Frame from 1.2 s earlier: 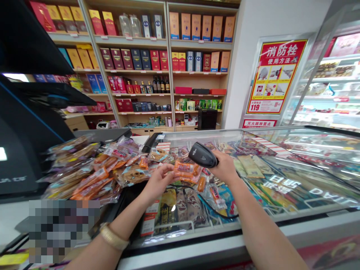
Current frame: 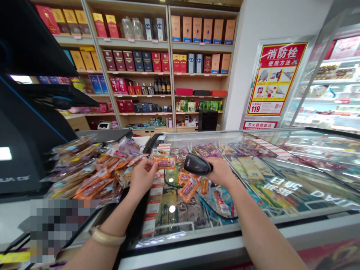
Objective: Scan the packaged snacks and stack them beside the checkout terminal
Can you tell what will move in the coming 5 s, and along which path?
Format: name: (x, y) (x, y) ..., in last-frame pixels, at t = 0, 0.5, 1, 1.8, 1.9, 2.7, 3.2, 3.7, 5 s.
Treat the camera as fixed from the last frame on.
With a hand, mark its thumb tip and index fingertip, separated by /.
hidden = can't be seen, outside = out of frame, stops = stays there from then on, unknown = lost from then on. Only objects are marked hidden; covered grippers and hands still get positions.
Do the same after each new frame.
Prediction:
black barcode scanner: (197, 164) (196, 167) (202, 158) (200, 159) (200, 159) (196, 165) (196, 163) (202, 158) (200, 162)
orange sausage snack packet: (165, 162) (167, 162) (184, 175) (181, 180) stops
orange sausage snack packet: (144, 163) (144, 163) (144, 163) (146, 161) (147, 161) (161, 160) (167, 162) (180, 170) (180, 170)
orange sausage snack packet: (94, 178) (94, 178) (94, 178) (94, 178) (94, 178) (94, 178) (94, 178) (94, 178) (97, 191)
left hand: (158, 164)/(155, 168) (162, 163)/(157, 167) (171, 172)/(175, 169) (156, 172)/(152, 172) (156, 172)/(152, 172) (159, 164)/(161, 162) (164, 166)/(166, 163) (170, 176)/(175, 164) (87, 203)/(91, 189)
right hand: (202, 172)/(200, 167) (200, 175)/(197, 168) (205, 167)/(202, 159) (205, 167)/(202, 160) (205, 167)/(202, 160) (199, 173)/(197, 166) (201, 172)/(199, 165) (208, 166)/(204, 160) (205, 170)/(203, 165)

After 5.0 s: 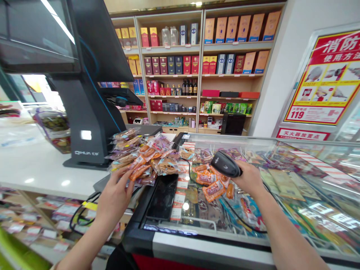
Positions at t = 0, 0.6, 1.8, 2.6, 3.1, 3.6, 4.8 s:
black barcode scanner: (226, 164) (224, 165) (233, 157) (226, 162) (216, 172) (210, 175) (221, 167)
orange sausage snack packet: (138, 172) (140, 171) (211, 172) (206, 176) hidden hidden hidden
orange sausage snack packet: (140, 169) (140, 169) (140, 169) (138, 168) (165, 168) (182, 169) (195, 184)
left hand: (132, 179)/(134, 169) (130, 173)/(137, 163) (201, 176)/(212, 167) (134, 173)/(137, 165) (161, 173)/(165, 165) (179, 173)/(184, 167) (155, 150)/(159, 152)
right hand: (231, 173)/(228, 168) (231, 173)/(226, 167) (238, 166)/(236, 158) (233, 171)/(228, 165) (223, 177)/(218, 172) (220, 179)/(215, 175) (226, 174)/(222, 167)

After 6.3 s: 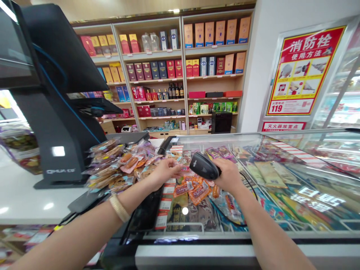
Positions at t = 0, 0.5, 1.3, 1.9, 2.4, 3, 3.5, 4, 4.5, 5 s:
black barcode scanner: (204, 167) (205, 166) (203, 169) (202, 169) (206, 165) (205, 166) (204, 168) (200, 172) (204, 166) (210, 161)
clear snack packet with red label: hidden (151, 156) (169, 159) (176, 165) (187, 174) (189, 180) (189, 180) hidden hidden hidden
clear snack packet with red label: hidden hidden hidden hidden (126, 159) (130, 159) (132, 154) (171, 161) (177, 165) (187, 174)
left hand: (186, 166)/(181, 169) (153, 161)/(150, 161) (166, 163)/(170, 161) (172, 167)/(177, 166) (193, 178)/(194, 169) (133, 162)/(135, 161) (128, 153)/(131, 148) (167, 158)/(170, 154) (173, 163)/(177, 159) (182, 172)/(186, 162)
right hand: (209, 173)/(207, 167) (208, 173)/(208, 168) (209, 176)/(206, 171) (209, 176)/(204, 170) (210, 173)/(208, 166) (206, 174)/(207, 167) (208, 175)/(206, 168) (207, 177)/(203, 173) (208, 174)/(207, 167) (215, 169)/(213, 162)

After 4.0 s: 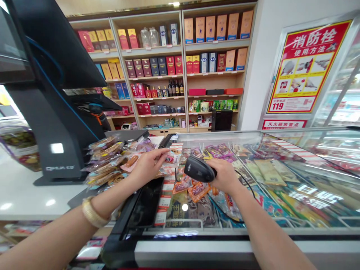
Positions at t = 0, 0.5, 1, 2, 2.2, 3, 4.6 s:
black barcode scanner: (199, 170) (204, 163) (210, 158) (207, 161) (204, 165) (198, 168) (202, 165)
clear snack packet with red label: (170, 158) (176, 162) (187, 171) (188, 174) (188, 174) hidden hidden
orange sausage snack packet: (131, 162) (131, 162) (131, 162) (131, 157) (145, 153) (174, 161) (198, 176)
left hand: (166, 156)/(170, 152) (172, 160)/(177, 156) (182, 169)/(186, 160) (130, 157)/(135, 153) (139, 152)/(142, 153) (169, 158)/(170, 160) unknown
right hand: (206, 174)/(202, 171) (208, 171)/(206, 165) (214, 166)/(213, 160) (209, 169)/(209, 162) (208, 171)/(206, 165) (202, 174)/(201, 170) (204, 172)/(204, 165)

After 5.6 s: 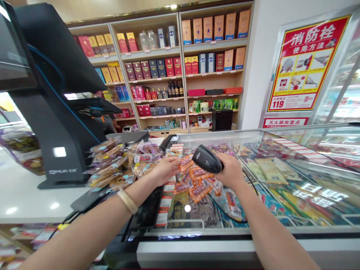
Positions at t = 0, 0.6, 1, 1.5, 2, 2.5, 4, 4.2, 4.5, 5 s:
black barcode scanner: (207, 159) (206, 160) (206, 160) (202, 165) (203, 162) (204, 163) (206, 161) (207, 159) (206, 160) (204, 163)
clear snack packet with red label: (144, 158) (144, 155) (145, 149) (169, 149) (178, 156) (185, 170) hidden hidden hidden hidden
clear packet of brown snack: (152, 173) (152, 173) (152, 173) (153, 172) (155, 172) (156, 172) (178, 158) (181, 161) (184, 165) (184, 165)
left hand: (186, 161)/(185, 163) (145, 159)/(145, 154) (150, 153)/(146, 150) (172, 153)/(169, 154) (180, 161)/(175, 162) (158, 177)/(157, 160) (181, 167)/(175, 156) unknown
right hand: (211, 167)/(210, 160) (213, 168)/(209, 161) (210, 168)/(209, 161) (204, 173)/(204, 165) (207, 170)/(206, 163) (207, 170)/(206, 163) (207, 168)/(208, 162) (211, 167)/(210, 161) (211, 168)/(210, 162) (209, 169)/(207, 162)

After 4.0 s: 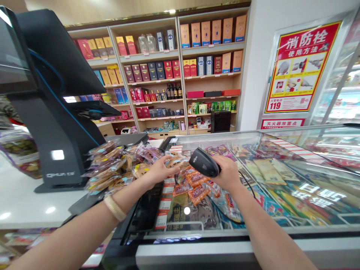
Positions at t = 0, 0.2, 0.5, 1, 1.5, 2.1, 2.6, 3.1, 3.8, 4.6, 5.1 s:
black barcode scanner: (204, 163) (206, 161) (204, 162) (203, 164) (196, 174) (193, 179) (199, 167) (205, 162) (204, 163) (196, 169) (205, 160)
clear packet of brown snack: (177, 160) (179, 163) (183, 167) (183, 167) hidden hidden hidden hidden hidden hidden hidden
orange sausage snack packet: hidden hidden hidden (166, 172) (166, 171) (172, 174) (184, 196) (181, 204) stops
clear packet of brown snack: (172, 158) (172, 158) (172, 158) (172, 158) (172, 158) (172, 158) (172, 158) (172, 157) (171, 154) (178, 156) (184, 169)
right hand: (206, 170)/(206, 164) (209, 169)/(208, 163) (210, 169)/(208, 163) (208, 171)/(205, 164) (202, 179)/(199, 172) (202, 183)/(196, 177) (202, 176)/(202, 167) (211, 168)/(209, 162) (209, 170)/(206, 163) (204, 175)/(200, 169) (206, 167)/(208, 163)

